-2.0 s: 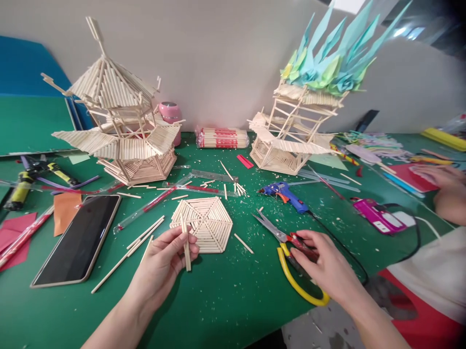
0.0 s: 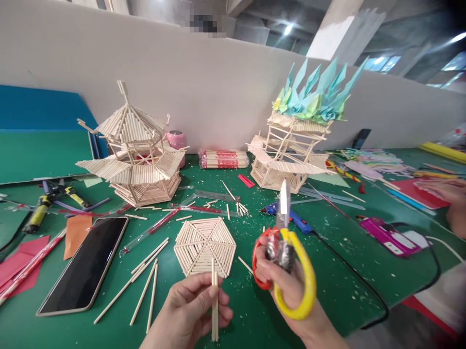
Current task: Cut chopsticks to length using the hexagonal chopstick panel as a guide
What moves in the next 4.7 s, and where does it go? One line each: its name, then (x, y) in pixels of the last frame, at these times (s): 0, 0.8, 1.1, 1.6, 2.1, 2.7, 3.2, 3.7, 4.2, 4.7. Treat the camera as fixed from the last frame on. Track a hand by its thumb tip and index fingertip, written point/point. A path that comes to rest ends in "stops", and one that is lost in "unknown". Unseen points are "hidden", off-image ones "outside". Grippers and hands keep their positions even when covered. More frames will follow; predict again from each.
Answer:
red and yellow scissors: (282, 242) (241, 259) (243, 258) (264, 251) (261, 281) (259, 285) (260, 284) (261, 285) (261, 286) (260, 294)
wooden chopstick piece: (213, 297) (220, 299) (221, 298) (209, 275) (201, 271) (205, 274) (206, 274) (208, 278) (208, 278) (215, 280)
short wooden chopstick piece: (217, 306) (218, 315) (217, 316) (211, 281) (201, 283) (201, 286) (201, 289) (204, 295) (203, 294) hidden
left hand: (224, 283)/(223, 284) (233, 286)/(233, 290) (233, 282)/(237, 286) (223, 262)/(224, 267) (210, 260)/(214, 265) (215, 265)/(218, 270) (218, 267)/(221, 279) (220, 271)/(223, 283) (220, 270)/(224, 281) (228, 280)/(231, 291)
right hand: (260, 255)/(262, 241) (219, 278)/(229, 261) (221, 275)/(230, 260) (244, 264)/(253, 243) (264, 306)/(259, 266) (259, 308)/(255, 270) (262, 310)/(256, 272) (267, 320)/(261, 282) (267, 328)/(262, 283) (266, 342)/(261, 283)

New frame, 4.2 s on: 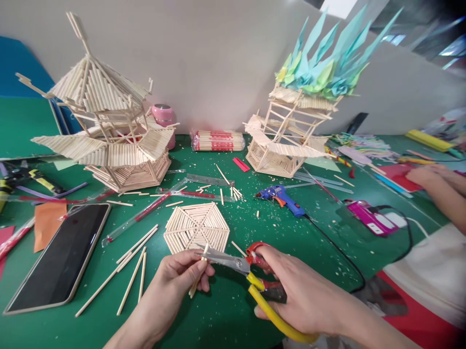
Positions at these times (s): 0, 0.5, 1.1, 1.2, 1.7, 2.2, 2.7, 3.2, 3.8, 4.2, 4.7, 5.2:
red and yellow scissors: (255, 271) (254, 279) (253, 284) (249, 282) (243, 277) (234, 271) (211, 256) (251, 236) (255, 257) (234, 272) (235, 273) (238, 276)
wooden chopstick piece: (200, 268) (207, 270) (208, 270) (206, 267) (202, 261) (193, 254) (171, 238) (210, 208) (211, 230) (202, 239) (200, 244) (202, 251)
short wooden chopstick piece: (194, 285) hidden hidden hidden hidden hidden hidden hidden (142, 271) stops
left hand: (213, 260)/(218, 270) (222, 270)/(225, 280) (220, 270)/(223, 289) (219, 267)/(220, 283) (212, 258)/(210, 275) (198, 252)/(203, 266) (177, 241)/(183, 241) (152, 246)/(155, 230) (187, 245)/(193, 234) (196, 247)/(209, 242) (198, 247)/(205, 262) (202, 253)/(215, 258)
right hand: (260, 311)/(256, 268) (258, 324)/(254, 268) (263, 311)/(254, 283) (259, 310)/(249, 281) (248, 302)/(245, 278) (235, 293)/(234, 271) (209, 279)/(211, 256) (237, 253)/(240, 234) (245, 279)/(246, 255) (230, 303)/(226, 265) (232, 304)/(227, 266) (234, 303)/(232, 265)

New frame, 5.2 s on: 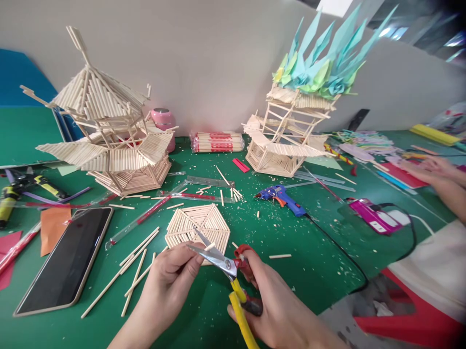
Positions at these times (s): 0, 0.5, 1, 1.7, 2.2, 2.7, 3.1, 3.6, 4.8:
left hand: (203, 255)/(215, 259) (205, 252)/(207, 267) (207, 250)/(211, 262) (210, 255)/(210, 275) (208, 251)/(210, 261) (211, 253)/(212, 265) (208, 254)/(211, 266) (209, 255)/(213, 266) (216, 258)/(218, 266)
right hand: (235, 304)/(232, 266) (235, 302)/(234, 269) (234, 302)/(232, 271) (240, 309)/(237, 274) (236, 303)/(234, 272) (240, 301)/(239, 276) (238, 305)/(240, 269) (238, 308)/(240, 275) (243, 309)/(245, 278)

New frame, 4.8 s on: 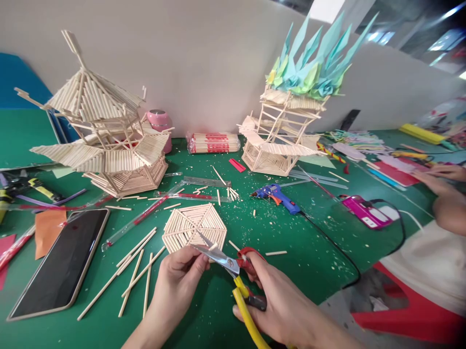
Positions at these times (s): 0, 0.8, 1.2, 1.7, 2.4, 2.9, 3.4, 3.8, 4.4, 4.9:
red and yellow scissors: (242, 275) (247, 281) (248, 284) (249, 284) (247, 281) (243, 276) (246, 282) (249, 278) (271, 239) (277, 251)
wooden chopstick piece: (205, 253) (210, 260) (211, 262) (211, 266) (209, 261) (206, 256) (208, 261) (203, 250) (184, 236) hidden
left hand: (212, 255)/(214, 263) (217, 259)/(219, 268) (217, 259)/(219, 264) (218, 265)/(219, 272) (215, 260)/(217, 267) (215, 256)/(215, 267) (212, 257)/(217, 268) (200, 249)/(204, 257) (189, 237)/(191, 238) (206, 257)/(208, 266)
right hand: (239, 304)/(241, 274) (248, 314)/(245, 275) (248, 309)/(250, 285) (253, 320)/(248, 278) (249, 316)/(243, 274) (241, 304)/(240, 272) (246, 306)/(244, 279) (249, 310)/(246, 272) (275, 245)/(279, 234) (211, 248)/(217, 259)

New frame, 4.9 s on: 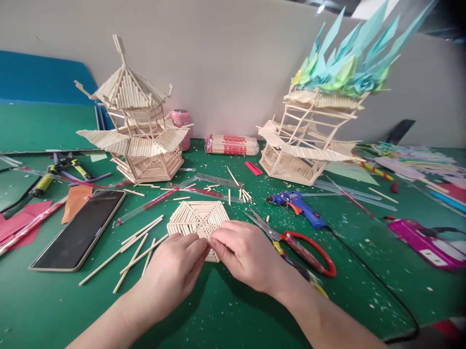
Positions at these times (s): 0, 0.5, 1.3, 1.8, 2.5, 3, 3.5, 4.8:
red and yellow scissors: (285, 245) (285, 245) (285, 245) (285, 251) (270, 264) (230, 265) (214, 278) (220, 294)
wooden chopstick piece: hidden hidden (192, 234) (194, 236) (182, 225) (176, 223) (181, 234) (186, 240)
left hand: (206, 249)/(207, 261) (194, 248)/(202, 248) (189, 243)/(195, 237) (193, 247)/(197, 241) (182, 235)/(186, 230) (176, 232)/(183, 228) (178, 244)/(184, 249) (185, 252)/(191, 242)
right hand: (211, 239)/(217, 254) (212, 243)/(211, 255) (263, 229)/(254, 219) (303, 254)/(304, 262) (289, 277)/(256, 252) (230, 297)/(230, 250) (222, 328)/(210, 268) outside/(212, 313)

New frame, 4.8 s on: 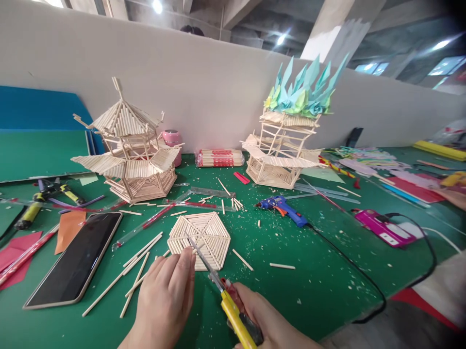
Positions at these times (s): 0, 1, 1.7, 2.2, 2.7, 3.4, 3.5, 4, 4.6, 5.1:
red and yellow scissors: (227, 294) (228, 313) (235, 327) (277, 278) (287, 247) (276, 246) stops
wooden chopstick piece: (192, 251) (199, 254) (203, 259) (191, 247) (187, 241) (203, 252) (201, 255) (199, 262) (197, 267) (197, 267)
short wooden chopstick piece: (140, 281) (140, 281) (140, 281) (140, 281) (140, 281) (140, 281) (140, 281) (163, 260) (150, 271) (150, 266)
loose wooden chopstick: (135, 285) (135, 285) (135, 285) (135, 285) (135, 285) (135, 285) (135, 285) (137, 280) (140, 274) (146, 265)
loose wooden chopstick: hidden hidden (157, 259) (157, 259) (157, 259) (157, 259) (157, 259) (157, 259) (153, 264) (150, 268)
left hand: (192, 262)/(197, 253) (192, 265)/(200, 255) (197, 268)/(205, 260) (188, 257)/(191, 253) (189, 251)/(190, 244) (143, 233)/(142, 237) (145, 245)/(144, 250) (159, 254)/(156, 270) (152, 272)/(144, 273) (147, 270)/(145, 280)
right hand: outside/(222, 315) (201, 325)/(193, 327) (208, 324)/(194, 316) (293, 322)/(259, 295) (288, 259)/(295, 240) (204, 255)/(194, 250) (205, 259)/(194, 255) (202, 265)/(192, 264) (200, 269)/(190, 269) (199, 270)/(189, 272)

